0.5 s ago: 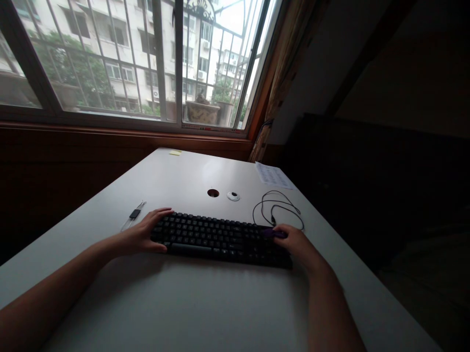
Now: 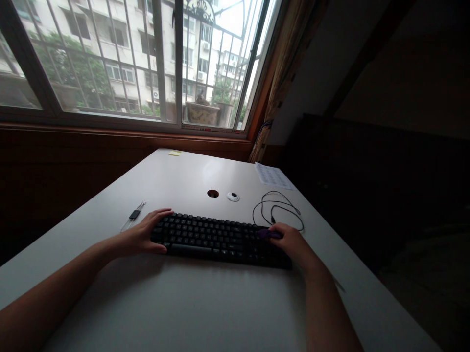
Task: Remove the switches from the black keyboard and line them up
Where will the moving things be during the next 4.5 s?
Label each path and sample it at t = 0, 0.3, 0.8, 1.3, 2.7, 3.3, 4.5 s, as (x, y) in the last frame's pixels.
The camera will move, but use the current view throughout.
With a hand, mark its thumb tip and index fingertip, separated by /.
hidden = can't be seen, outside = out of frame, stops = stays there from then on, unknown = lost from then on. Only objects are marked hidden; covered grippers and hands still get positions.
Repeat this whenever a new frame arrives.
small purple cleaning cloth: (269, 235) (277, 236) (281, 234) (286, 236) (177, 226) (158, 227) (187, 234)
left hand: (164, 247)/(173, 213) (164, 247)/(173, 213) (164, 247)/(172, 213) (164, 247)/(173, 213) (151, 250)/(166, 209) stops
right hand: (271, 238)/(268, 235) (276, 238)/(273, 236) (282, 239)/(279, 237) (284, 239)/(282, 238) (181, 230)/(175, 226) (166, 230)/(163, 228) (195, 234)/(187, 234)

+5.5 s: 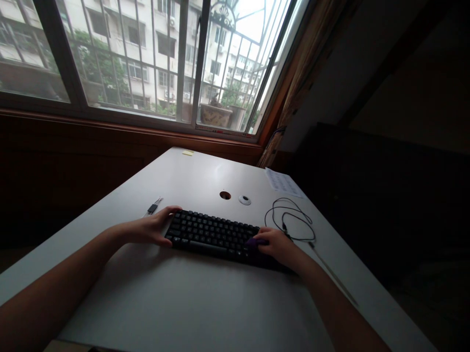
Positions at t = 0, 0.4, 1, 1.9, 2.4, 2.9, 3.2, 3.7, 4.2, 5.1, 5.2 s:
small purple cleaning cloth: (254, 243) (284, 249) (319, 264) (168, 236) (177, 235) (191, 241) (197, 243) (211, 243) (224, 245) (249, 248) (254, 249)
right hand: (260, 247)/(251, 245) (287, 252)/(279, 251) (318, 262)/(315, 259) (178, 234)/(170, 231) (187, 238)/(178, 232) (202, 244)/(190, 240) (208, 246)/(195, 242) (222, 247)/(208, 243) (233, 248)/(219, 245) (257, 252)/(244, 250) (260, 253)/(248, 251)

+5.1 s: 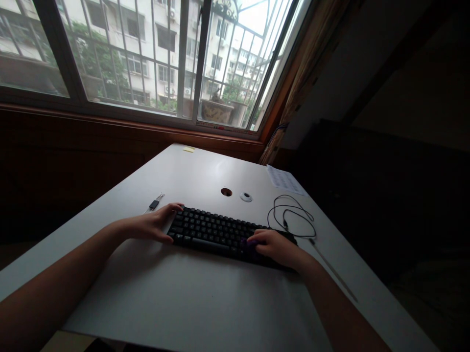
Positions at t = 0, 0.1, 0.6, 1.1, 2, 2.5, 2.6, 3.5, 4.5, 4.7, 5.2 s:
small purple cleaning cloth: (250, 244) (255, 245) (268, 250) (279, 252) (277, 252) (294, 257) (300, 258) (308, 257) (309, 266) (316, 270) (303, 251)
right hand: (258, 249)/(245, 247) (262, 249)/(249, 248) (274, 252)/(262, 251) (288, 256)/(276, 253) (283, 253)/(272, 251) (299, 259)/(290, 256) (303, 260)/(294, 257) (305, 255)/(298, 249) (311, 264)/(297, 260) (318, 267)/(305, 264) (297, 250)/(295, 243)

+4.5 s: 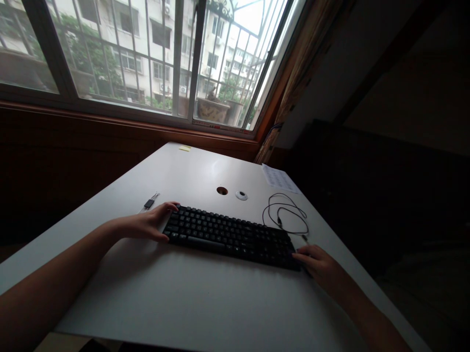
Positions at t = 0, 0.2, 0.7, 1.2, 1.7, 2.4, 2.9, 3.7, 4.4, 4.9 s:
small purple cleaning cloth: (302, 261) (308, 264) (295, 247) (187, 232) (170, 236) (184, 239) (182, 238) (217, 245) (236, 255) (245, 258)
left hand: (165, 239)/(178, 211) (165, 238)/(178, 211) (165, 238)/(178, 211) (163, 237)/(178, 209) (175, 219)/(178, 207) (174, 220)/(180, 208) (180, 227)/(192, 219) (178, 226)/(192, 221) (181, 226)/(193, 224) (187, 246)/(202, 241)
right hand: (304, 259)/(291, 256) (310, 261)/(298, 259) (290, 246)/(289, 239) (189, 233)/(183, 229) (174, 238)/(171, 239) (185, 243)/(178, 240) (187, 243)/(182, 241) (219, 248)/(213, 246) (238, 251)/(230, 249) (246, 252)/(238, 251)

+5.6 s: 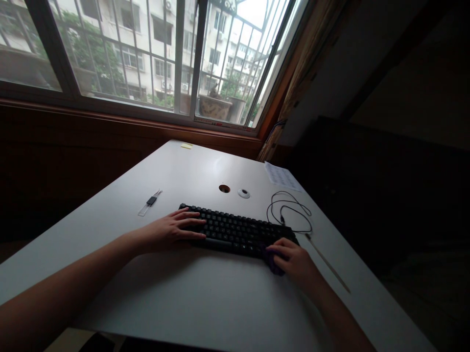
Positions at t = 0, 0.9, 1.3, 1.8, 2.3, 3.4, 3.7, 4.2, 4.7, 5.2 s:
small purple cleaning cloth: (272, 261) (273, 260) (280, 261) (297, 265) (293, 262) (306, 267) (302, 265) (307, 267) (307, 244) (303, 233)
left hand: (189, 243)/(205, 238) (189, 245)/(205, 238) (189, 245)/(205, 239) (188, 243)/(205, 239) (188, 244)/(204, 238) (188, 244)/(205, 239) (188, 244)/(205, 239) (190, 240)/(206, 230) (190, 222)/(201, 211) (190, 222)/(200, 209)
right hand: (275, 254)/(267, 251) (279, 260)/(269, 253) (287, 262)/(275, 256) (302, 268)/(294, 259) (298, 265)/(287, 255) (308, 267)/(301, 255) (302, 267)/(296, 257) (305, 267)/(300, 255) (310, 252)/(300, 240) (307, 237)/(297, 229)

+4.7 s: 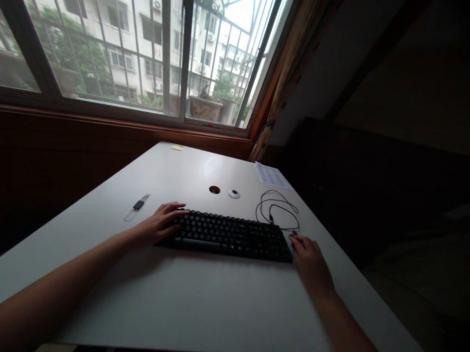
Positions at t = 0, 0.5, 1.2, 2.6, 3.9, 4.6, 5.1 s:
small purple cleaning cloth: (295, 242) (290, 231) (289, 229) (207, 219) (189, 215) (202, 220) (212, 221)
left hand: (179, 226)/(190, 214) (179, 225)/(189, 212) (180, 223)/(188, 209) (176, 228)/(182, 211) (172, 228)/(178, 208) stops
right hand: (297, 249)/(288, 238) (294, 235)/(285, 228) (287, 228)/(285, 218) (209, 223)/(201, 216) (197, 219)/(184, 221) (212, 223)/(198, 224) (219, 225)/(205, 224)

